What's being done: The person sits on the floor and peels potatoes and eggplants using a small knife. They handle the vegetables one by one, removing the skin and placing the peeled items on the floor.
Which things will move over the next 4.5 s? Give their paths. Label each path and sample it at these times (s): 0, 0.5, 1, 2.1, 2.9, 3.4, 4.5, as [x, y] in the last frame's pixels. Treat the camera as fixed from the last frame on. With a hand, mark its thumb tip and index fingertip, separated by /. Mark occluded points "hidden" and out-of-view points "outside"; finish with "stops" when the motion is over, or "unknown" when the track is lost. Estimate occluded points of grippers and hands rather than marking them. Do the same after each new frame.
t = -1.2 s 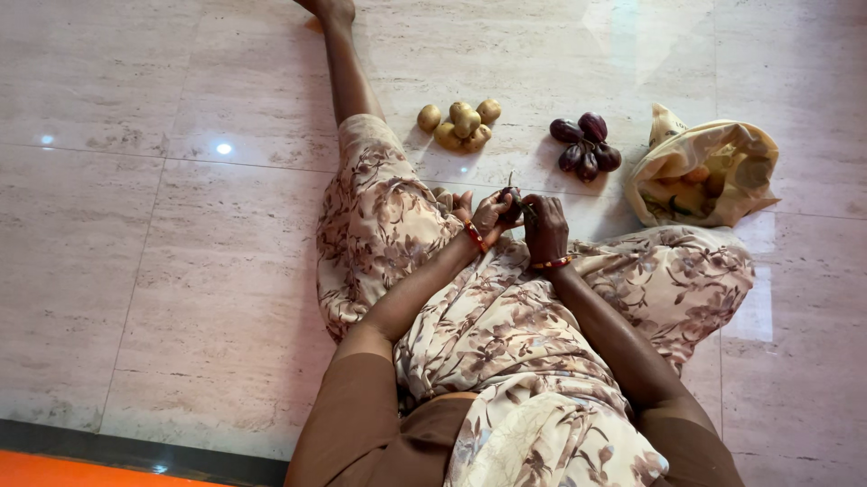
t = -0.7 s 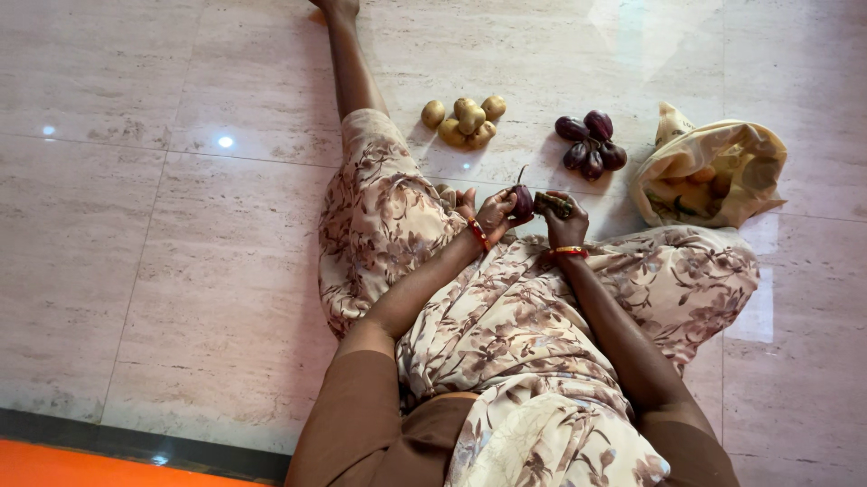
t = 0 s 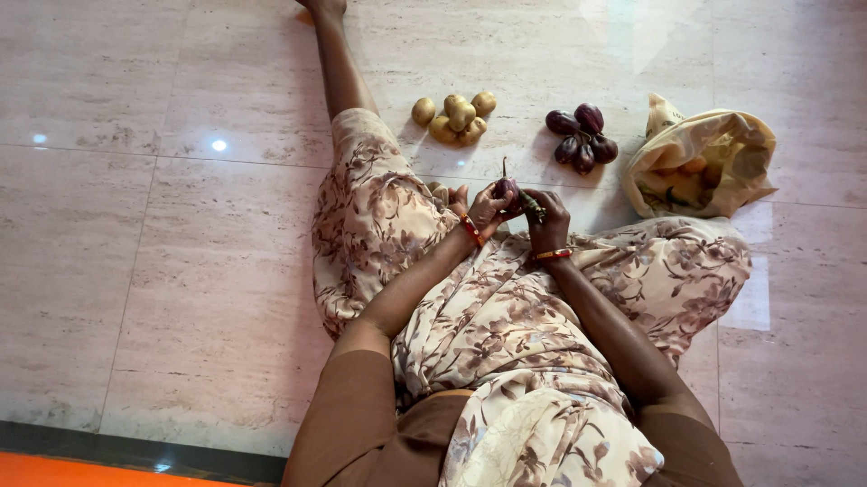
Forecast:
left hand: [511, 190]/[514, 181] [509, 195]/[516, 183] [508, 195]/[517, 189] [510, 190]/[520, 198] [509, 185]/[509, 181] stops
right hand: [528, 203]/[527, 190] [533, 198]/[532, 186] [530, 207]/[522, 190] [530, 204]/[525, 190] [527, 210]/[528, 199] [519, 212]/[505, 190] [537, 199]/[540, 184]

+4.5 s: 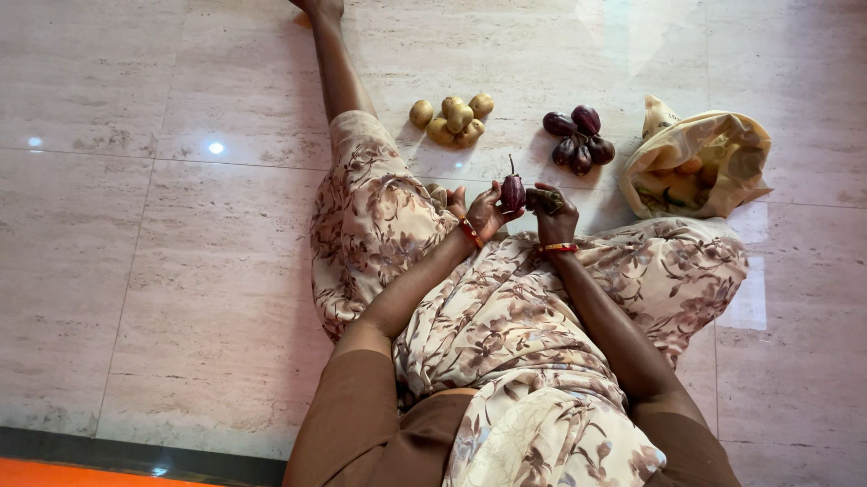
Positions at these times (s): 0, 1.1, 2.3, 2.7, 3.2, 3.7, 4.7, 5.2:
purple eggplant with long stem: [512, 193] [508, 192] [505, 198] [509, 204] [507, 197] [511, 199] [578, 149] [581, 153]
bunch of green stem scraps: [543, 202] [517, 229] [532, 215] [528, 215] [511, 225] [557, 203] [744, 223] hidden
yellowish vegetable bag: [696, 162] [696, 162] [696, 162] [696, 162] [696, 162] [696, 162] [696, 162] [713, 173]
left hand: [500, 183]/[513, 184] [502, 185]/[508, 184] [488, 184]/[507, 185] [502, 188]/[514, 191] [495, 181]/[507, 184] [504, 189]/[514, 186] [574, 167]/[581, 140] [637, 177]/[650, 138]
right hand: [535, 199]/[538, 184] [512, 214]/[504, 202] [522, 208]/[521, 199] [521, 205]/[517, 194] [507, 216]/[500, 204] [545, 193]/[545, 184] [753, 200]/[737, 205] [668, 186]/[674, 176]

